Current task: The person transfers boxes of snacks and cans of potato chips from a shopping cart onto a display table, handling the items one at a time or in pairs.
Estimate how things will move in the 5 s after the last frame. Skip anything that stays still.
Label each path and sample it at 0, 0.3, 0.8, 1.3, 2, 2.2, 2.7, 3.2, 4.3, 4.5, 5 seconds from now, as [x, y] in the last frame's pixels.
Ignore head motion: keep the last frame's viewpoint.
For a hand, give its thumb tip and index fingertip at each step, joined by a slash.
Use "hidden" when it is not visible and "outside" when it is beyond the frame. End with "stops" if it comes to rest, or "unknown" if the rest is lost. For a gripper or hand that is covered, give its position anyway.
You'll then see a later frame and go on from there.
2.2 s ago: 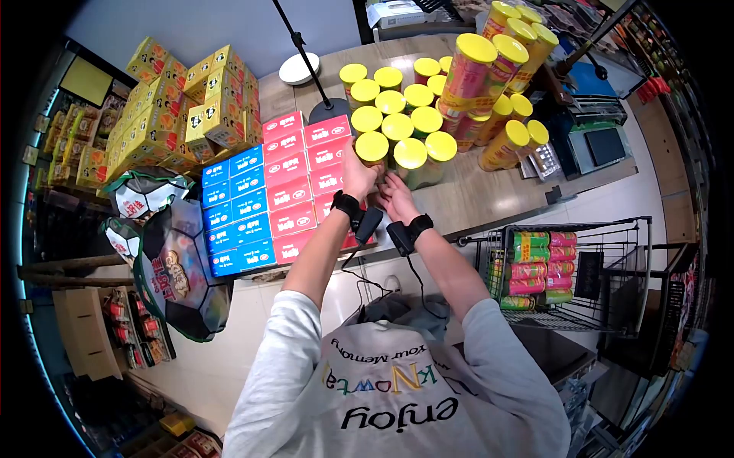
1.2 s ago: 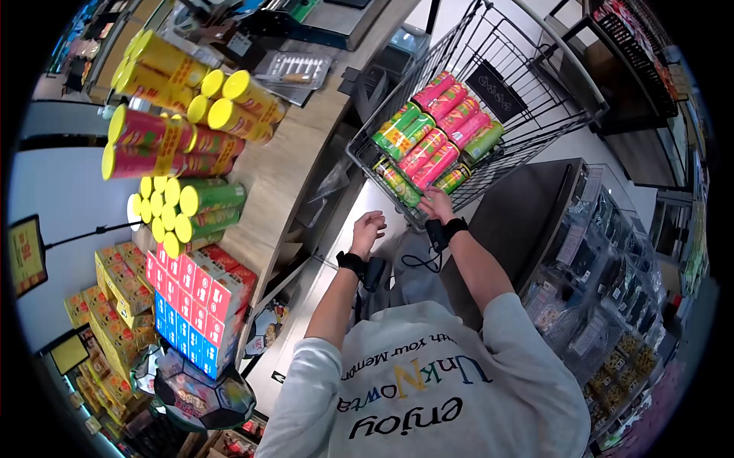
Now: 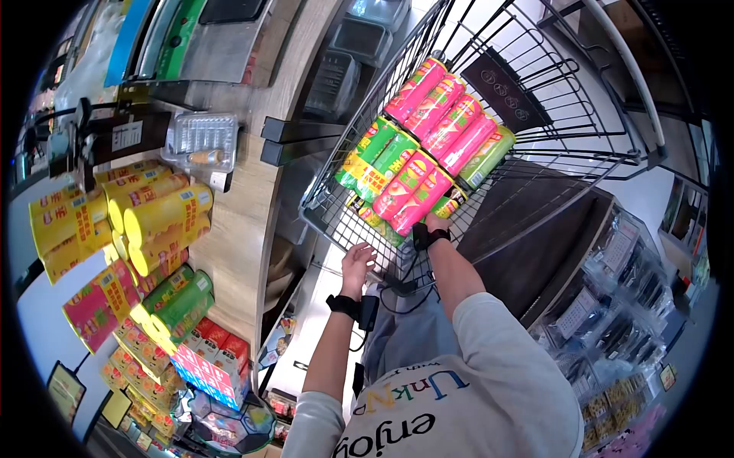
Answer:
green chip can with yellow lid: [443, 211] [438, 214] [293, 323] [234, 369] [234, 363] [237, 355] [200, 346] [194, 334] stops
left hand: [367, 249]/[368, 242] [351, 278]/[351, 268] [280, 336]/[288, 318] [246, 362]/[256, 356] [245, 356]/[252, 346] [240, 344]/[246, 334] [232, 357]/[217, 349] [235, 339]/[220, 332] [348, 268]/[354, 257] [346, 230]/[350, 220] [353, 217]/[354, 213]
right hand: [423, 208]/[442, 219] [424, 209]/[436, 212] [277, 327]/[283, 304] [212, 381]/[208, 367] [212, 382]/[209, 361] [235, 389]/[227, 365] [211, 357]/[195, 341] [209, 342]/[194, 329] [394, 249]/[394, 240] [383, 236]/[386, 221] [381, 227]/[386, 204]

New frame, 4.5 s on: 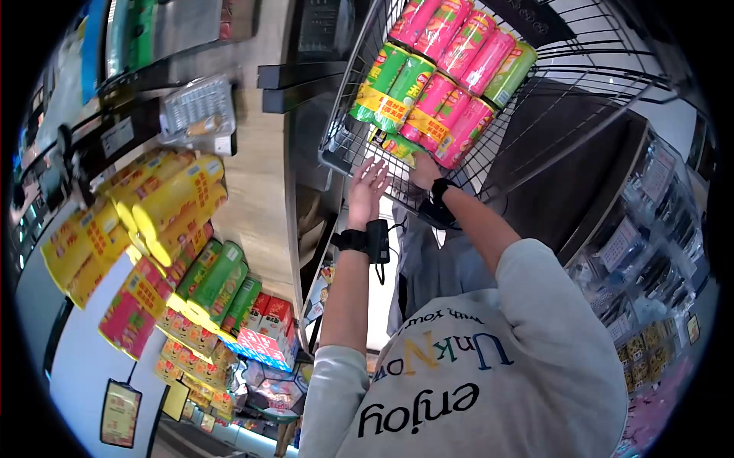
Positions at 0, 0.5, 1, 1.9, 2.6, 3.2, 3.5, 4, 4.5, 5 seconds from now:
green chip can with yellow lid: [398, 148] [399, 139] [409, 176] [296, 331] [270, 351] [271, 339] [275, 337] [262, 321] [256, 318] [258, 316]
left hand: [371, 167]/[373, 156] [377, 152]/[376, 148] [384, 174]/[383, 165] [301, 327]/[318, 305] [276, 338]/[282, 323] [277, 330]/[281, 314] [280, 336]/[287, 320] [278, 328]/[268, 320] [289, 311]/[276, 303] [332, 267]/[333, 258]
right hand: [411, 168]/[412, 152] [408, 159]/[409, 135] [409, 192]/[416, 164] [285, 327]/[288, 288] [251, 372]/[244, 352] [246, 361]/[241, 349] [262, 359]/[255, 334] [274, 335]/[254, 324] [269, 326]/[246, 320] [408, 217]/[405, 205]

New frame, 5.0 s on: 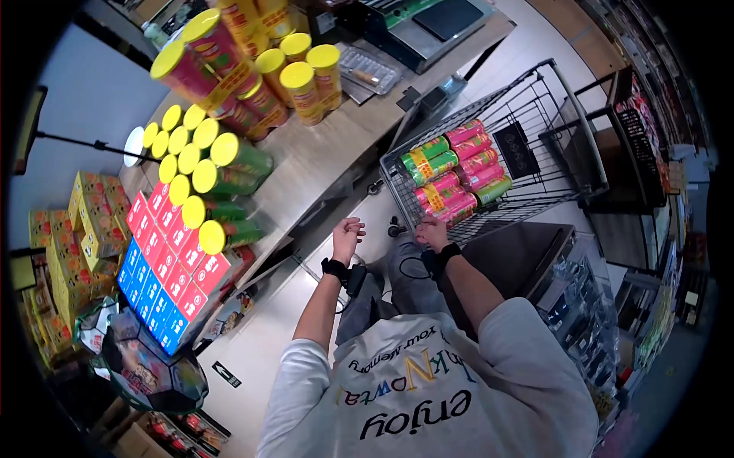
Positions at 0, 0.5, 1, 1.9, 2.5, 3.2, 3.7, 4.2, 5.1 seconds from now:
green chip can twin pack: [429, 160] [429, 160] [431, 156] [361, 176] [335, 182] [336, 179] [282, 183] [255, 189] [250, 188]
left hand: [356, 221]/[360, 217] [412, 191]/[412, 191] [413, 180]/[410, 180] [332, 186]/[349, 181] [301, 196]/[317, 188] [302, 196]/[317, 188] [291, 210]/[265, 196] [269, 213]/[237, 215] [391, 199]/[393, 194]
right hand: [422, 221]/[420, 215] [446, 189]/[446, 190] [434, 155]/[432, 160] [394, 154]/[381, 143] [369, 158]/[352, 153] [366, 153]/[350, 150] [292, 202]/[290, 165] [261, 198]/[266, 169] [446, 207]/[447, 201]

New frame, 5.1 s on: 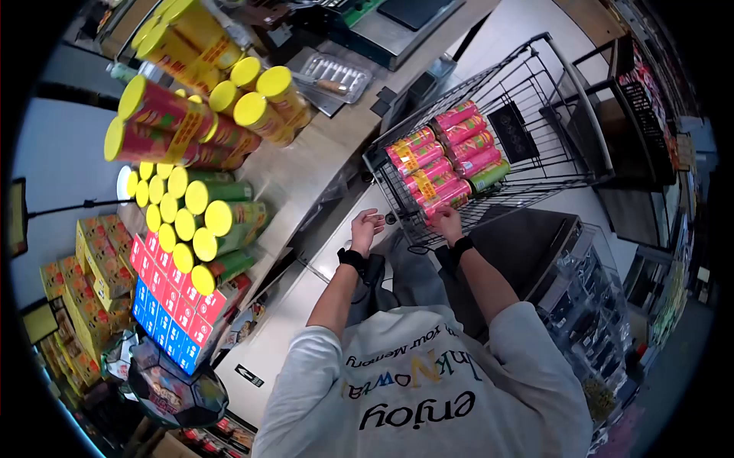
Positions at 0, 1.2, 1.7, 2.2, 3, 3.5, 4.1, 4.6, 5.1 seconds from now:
light green chip can: [490, 175] [483, 154] [361, 185] [299, 224] [277, 238] [249, 252] stops
left hand: [374, 215]/[376, 208] [415, 188]/[414, 187] [337, 211]/[355, 206] [301, 249]/[317, 238] [282, 259]/[296, 246] [274, 264]/[248, 254] [267, 269]/[251, 260] [270, 271]/[255, 261] [349, 241]/[349, 229]
right hand: [436, 212]/[437, 205] [472, 158]/[465, 159] [361, 211]/[361, 184] [304, 204]/[288, 214] [278, 219]/[271, 223] [260, 272]/[252, 248] [256, 269]/[245, 245] [261, 262]/[249, 240] [404, 223]/[401, 215]

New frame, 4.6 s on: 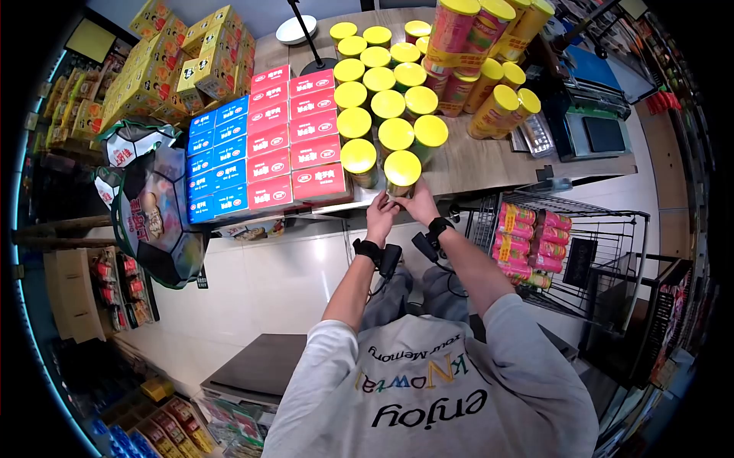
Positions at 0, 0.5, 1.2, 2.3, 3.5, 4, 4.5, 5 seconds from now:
light green chip can: [539, 281] [539, 281] [542, 279] [554, 271] [464, 223] [450, 221] [452, 214] [449, 171]
left hand: [397, 206]/[384, 187] [465, 239]/[468, 231] [528, 250]/[522, 249] [538, 255]/[534, 253] [435, 243]/[452, 240] [425, 242]/[442, 237] [417, 228]/[432, 229] [432, 201]/[424, 185]
right hand: [399, 194]/[407, 169] [496, 260]/[497, 253] [545, 268]/[545, 271] [563, 265]/[557, 267] [494, 218]/[468, 213] [477, 212]/[451, 211] [453, 232]/[450, 215] [441, 198]/[446, 179]

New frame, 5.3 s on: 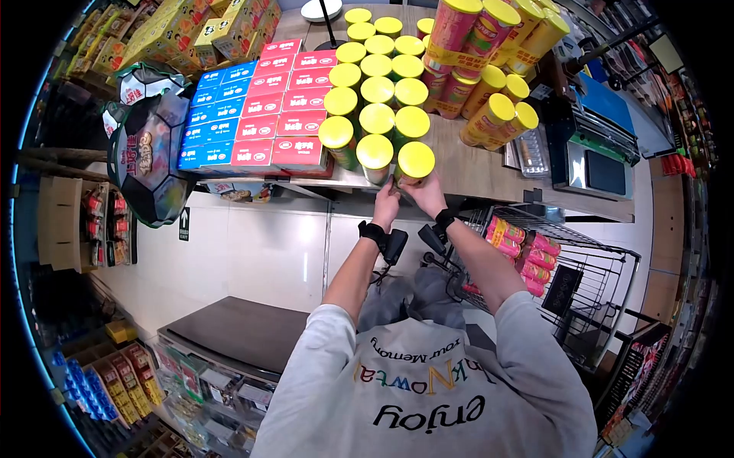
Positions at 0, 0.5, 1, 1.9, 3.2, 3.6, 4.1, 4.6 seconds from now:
pink chip can twin pack: [499, 289] [499, 289] [499, 289] [492, 287] [477, 233] [485, 224] [476, 205] [475, 162]
left hand: [397, 192]/[392, 174] [394, 192]/[393, 180] [443, 235]/[447, 231] [496, 250]/[494, 249] [488, 237]/[482, 230] [474, 226]/[479, 216] [468, 214]/[463, 188] [466, 181]/[448, 150]
right hand: [402, 184]/[414, 161] [404, 182]/[419, 156] [479, 265]/[481, 261] [493, 275]/[492, 295] [490, 251]/[494, 233] [514, 235]/[498, 228] [508, 219]/[499, 206] [474, 184]/[485, 163]

